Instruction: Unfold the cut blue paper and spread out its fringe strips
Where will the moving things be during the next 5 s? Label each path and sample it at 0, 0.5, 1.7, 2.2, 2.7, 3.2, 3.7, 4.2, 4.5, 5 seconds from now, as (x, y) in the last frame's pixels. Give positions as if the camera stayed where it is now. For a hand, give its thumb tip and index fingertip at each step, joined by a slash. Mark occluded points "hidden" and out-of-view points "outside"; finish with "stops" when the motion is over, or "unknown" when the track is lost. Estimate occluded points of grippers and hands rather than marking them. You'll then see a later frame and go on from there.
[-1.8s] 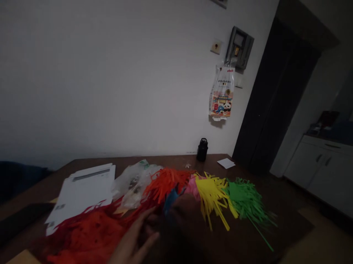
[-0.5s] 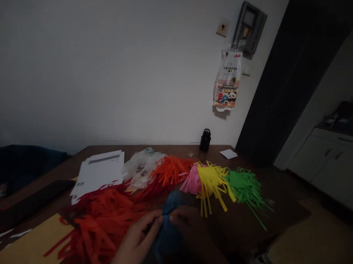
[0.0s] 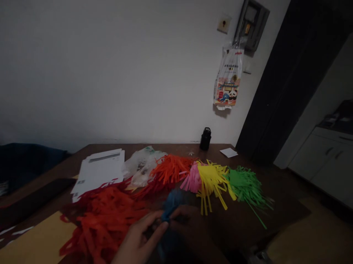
blue fringed paper: (169, 219) (169, 219) (170, 221) (169, 218) (167, 225) (167, 223) (163, 226) (165, 219) (178, 201) (173, 223)
left hand: (168, 221)/(171, 216) (164, 223)/(172, 220) (164, 227)/(173, 224) (167, 227)/(172, 221) (159, 224)/(160, 230) (160, 241)/(164, 242) (147, 224)/(157, 209) (138, 216)/(148, 209) (123, 208)/(140, 190) (156, 260)/(174, 239)
right hand: (166, 224)/(166, 224) (171, 221)/(164, 227) (170, 228)/(168, 231) (169, 227)/(167, 230) (171, 232)/(170, 210) (170, 221)/(165, 212) (176, 224)/(177, 213) (194, 202)/(188, 200) (214, 190)/(206, 177) (192, 226)/(191, 230)

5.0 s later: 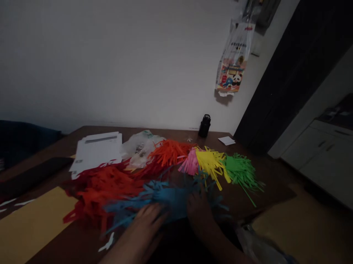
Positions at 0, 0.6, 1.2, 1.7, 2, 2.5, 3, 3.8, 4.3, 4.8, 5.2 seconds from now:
blue fringed paper: (170, 200) (176, 204) (177, 205) (177, 206) (178, 203) (178, 204) (177, 204) (179, 203) (179, 203) (175, 213) (176, 210)
left hand: (154, 229)/(171, 214) (164, 226)/(174, 223) (166, 226)/(173, 226) (168, 227)/(174, 217) (170, 226)/(177, 222) (170, 222)/(172, 227) (169, 219)/(172, 226) (175, 220)/(177, 228) (171, 221)/(178, 221) (168, 205)/(169, 213) (168, 199)/(169, 198)
right hand: (187, 204)/(187, 207) (196, 221)/(194, 224) (195, 225)/(194, 221) (197, 215)/(197, 217) (198, 210)/(197, 212) (203, 208)/(201, 209) (190, 218)/(190, 220) (189, 220)/(190, 217) (188, 217)/(186, 218) (190, 210)/(188, 214) (187, 206)/(185, 205)

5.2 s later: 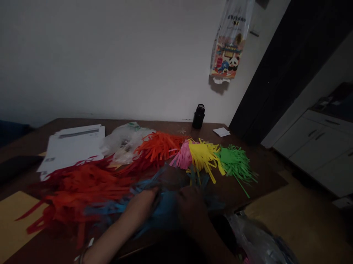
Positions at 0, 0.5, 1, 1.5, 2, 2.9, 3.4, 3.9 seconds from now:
left hand: (158, 196)/(159, 194) (155, 208)/(165, 202) (150, 212)/(154, 217) (152, 200)/(153, 205) (112, 193)/(125, 190) (154, 213)/(156, 219) (153, 206)/(156, 208) (154, 207)/(159, 211)
right hand: (178, 202)/(176, 201) (170, 209)/(171, 210) (180, 207)/(179, 210) (178, 198)/(178, 198) (171, 201)/(173, 208) (180, 209)/(179, 214) (178, 200)/(178, 201) (169, 203)/(171, 207)

